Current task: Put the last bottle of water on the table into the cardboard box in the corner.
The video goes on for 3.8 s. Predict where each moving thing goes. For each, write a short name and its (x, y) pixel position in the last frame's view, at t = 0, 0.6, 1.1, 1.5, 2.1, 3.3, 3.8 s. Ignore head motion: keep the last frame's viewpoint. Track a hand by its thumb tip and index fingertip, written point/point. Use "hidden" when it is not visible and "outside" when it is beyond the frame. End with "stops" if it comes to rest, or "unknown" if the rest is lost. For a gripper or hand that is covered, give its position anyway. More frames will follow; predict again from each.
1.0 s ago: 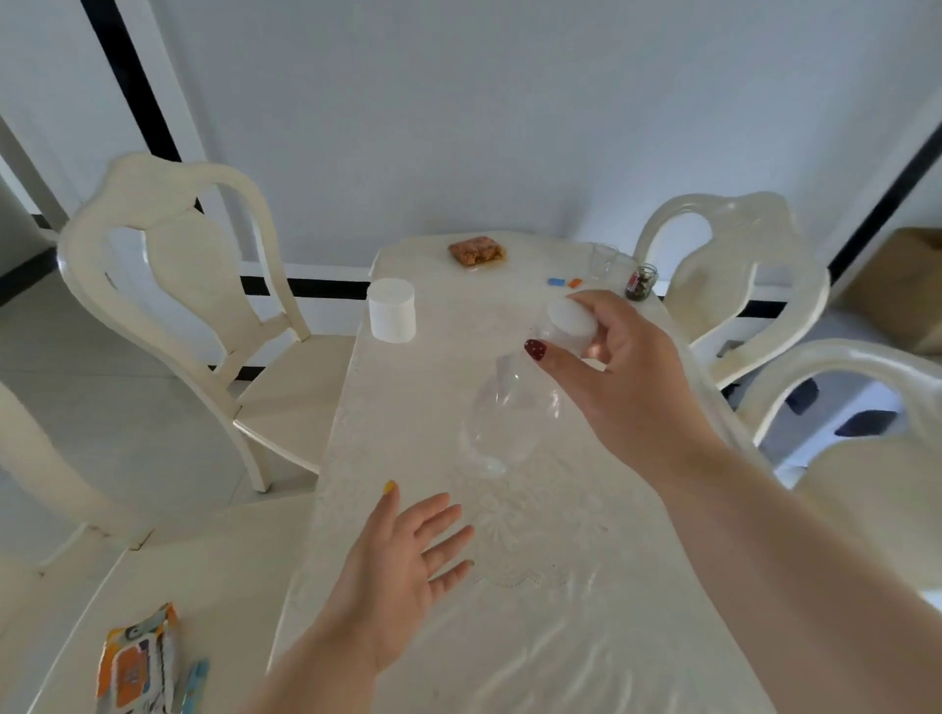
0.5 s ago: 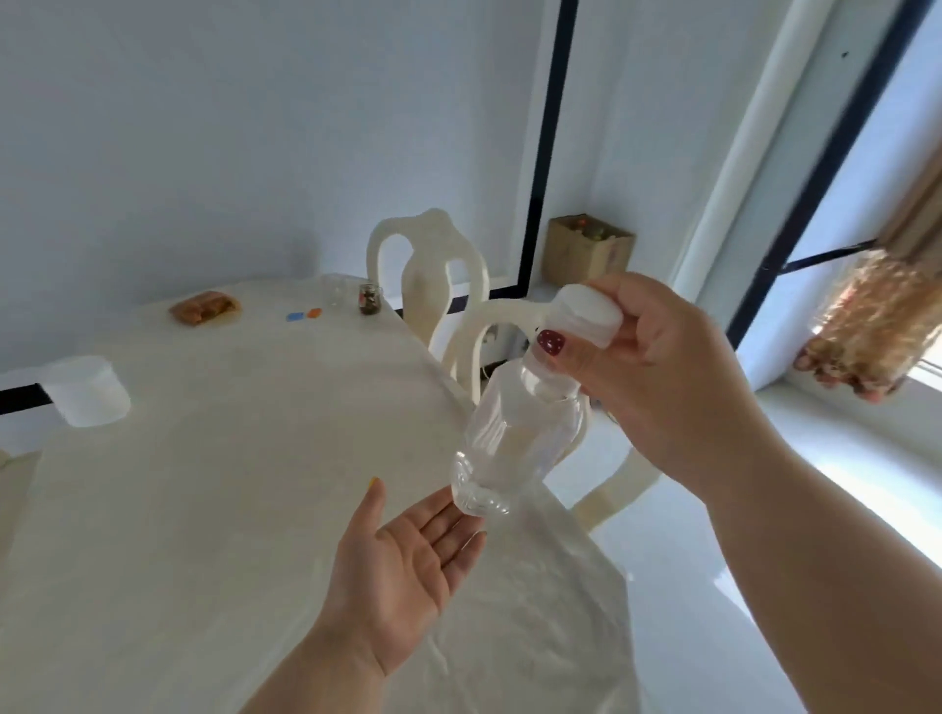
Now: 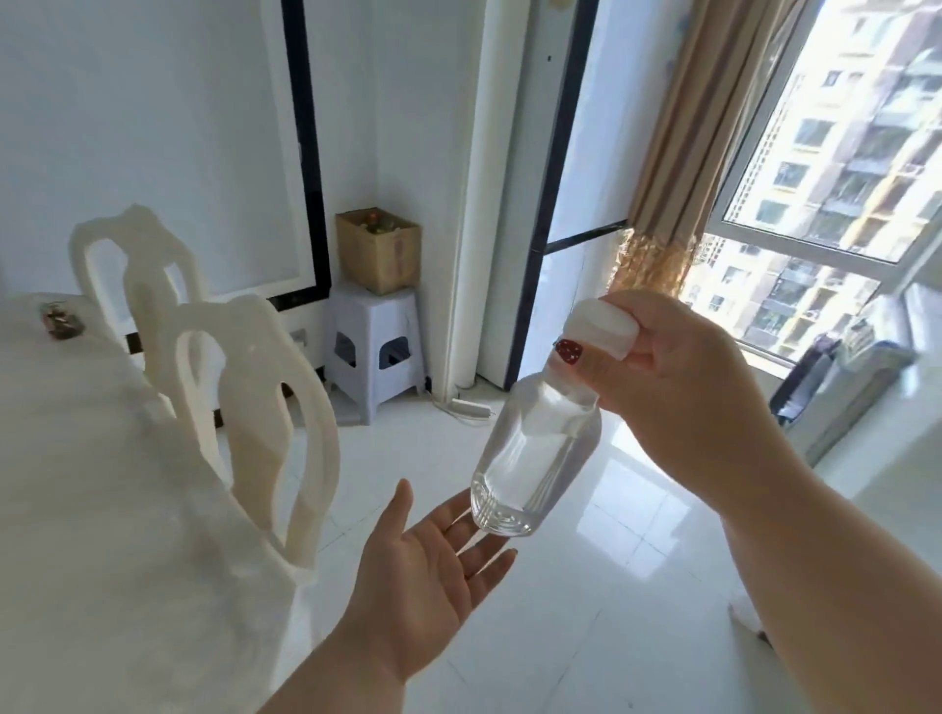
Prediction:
clear water bottle with white cap: (548, 427) (591, 267) (521, 205) (469, 175) (403, 151) (387, 240) (387, 240)
left hand: (410, 481)/(487, 499) (507, 323)/(543, 337) (468, 248)/(489, 263) (428, 212)/(446, 222) (373, 176)/(389, 186) (353, 203)/(363, 210) (352, 204)/(361, 213)
right hand: (562, 349)/(573, 322) (596, 230)/(600, 221) (518, 177)/(519, 171) (463, 151)/(464, 148) (399, 134)/(401, 132) (385, 237)/(384, 236) (387, 239)/(383, 237)

